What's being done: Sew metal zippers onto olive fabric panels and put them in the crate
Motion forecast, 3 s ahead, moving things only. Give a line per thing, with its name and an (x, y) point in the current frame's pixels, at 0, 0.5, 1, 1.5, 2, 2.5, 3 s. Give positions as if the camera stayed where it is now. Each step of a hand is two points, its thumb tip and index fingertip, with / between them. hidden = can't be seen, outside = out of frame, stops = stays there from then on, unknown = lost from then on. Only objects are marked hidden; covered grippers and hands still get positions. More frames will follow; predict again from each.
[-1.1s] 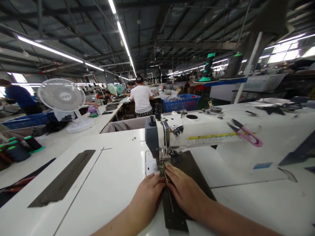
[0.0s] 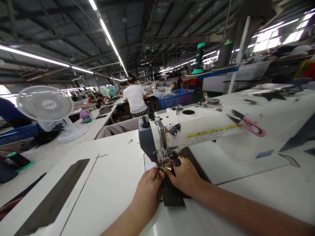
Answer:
olive fabric panel with metal zipper and facing: (181, 178) (184, 177) (185, 173) (183, 166) (182, 163) (183, 165) (182, 162)
left hand: (160, 183)/(166, 179) (160, 188)/(168, 181) (162, 194)/(172, 190) (160, 182)/(168, 179) (163, 181)/(165, 180) (164, 178)/(165, 179) (159, 180)/(164, 178)
right hand: (168, 167)/(171, 167) (175, 212)/(166, 182) (182, 205)/(166, 190) (177, 188)/(163, 177) (170, 179)/(169, 185) (177, 182)/(165, 176) (174, 179)/(165, 172)

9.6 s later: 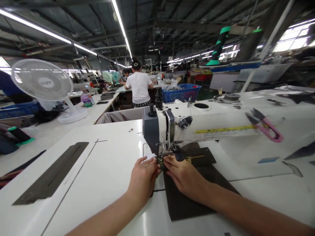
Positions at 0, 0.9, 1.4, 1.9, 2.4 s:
right hand: (168, 171)/(160, 165) (168, 165)/(162, 168) stops

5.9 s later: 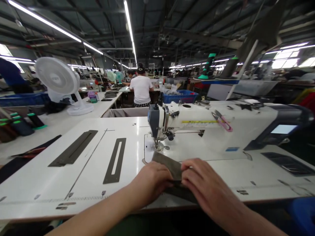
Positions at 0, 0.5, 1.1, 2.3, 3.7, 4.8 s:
olive fabric panel with metal zipper: (172, 176) (168, 183) (176, 181) (174, 180) (176, 182) (181, 182)
slotted olive facing strip: (116, 160) (116, 160) (116, 160) (116, 160) (138, 190) (162, 182)
left hand: (174, 184)/(177, 184) (147, 174)/(151, 161) (159, 192)/(158, 168) (164, 202)/(157, 158) (121, 209)/(138, 197) (150, 164)/(157, 159)
right hand: (190, 178)/(186, 184) (179, 173)/(184, 177) (190, 161)/(191, 164) (168, 173)/(164, 157) (162, 170)/(156, 159) (166, 172)/(157, 159)

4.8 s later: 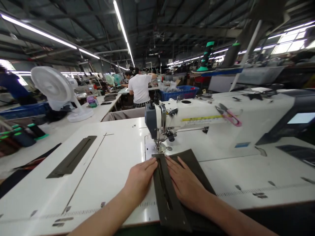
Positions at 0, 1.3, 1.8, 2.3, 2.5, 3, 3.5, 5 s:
olive fabric panel with metal zipper: (186, 189) (183, 177) (183, 182) (181, 166) (181, 164) (181, 163) (181, 163) (182, 160)
slotted olive facing strip: (165, 190) (160, 173) (163, 182) (164, 168) (164, 165) stops
left hand: (150, 170)/(158, 164) (152, 170)/(161, 161) (154, 172)/(161, 167) (157, 159)/(163, 156) (158, 158)/(163, 154) (158, 158)/(164, 154) (159, 158)/(163, 154) (158, 161)/(164, 157)
right hand: (169, 178)/(158, 163) (162, 173)/(158, 156) (167, 179)/(157, 164) (170, 165)/(159, 153) (170, 163)/(160, 152) (171, 164)/(160, 152) (170, 163)/(160, 150) (167, 176)/(162, 166)

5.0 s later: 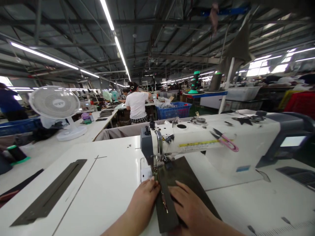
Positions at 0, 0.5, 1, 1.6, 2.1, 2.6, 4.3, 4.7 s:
olive fabric panel with metal zipper: (185, 191) (185, 191) (182, 183) (178, 175) stops
slotted olive facing strip: (164, 197) (164, 193) (164, 185) (162, 177) (159, 174) (160, 174) (158, 173) (160, 180)
left hand: (156, 192)/(163, 187) (156, 202)/(163, 195) (160, 189)/(163, 187) (155, 182)/(159, 180) (154, 182)/(158, 182) (161, 195)/(166, 189) (161, 190)/(163, 193) (158, 202)/(161, 202)
right hand: (168, 215)/(161, 200) (174, 228)/(166, 225) (170, 208)/(164, 210) (165, 190)/(161, 194) (163, 183)/(160, 180) (163, 173)/(162, 177) unknown

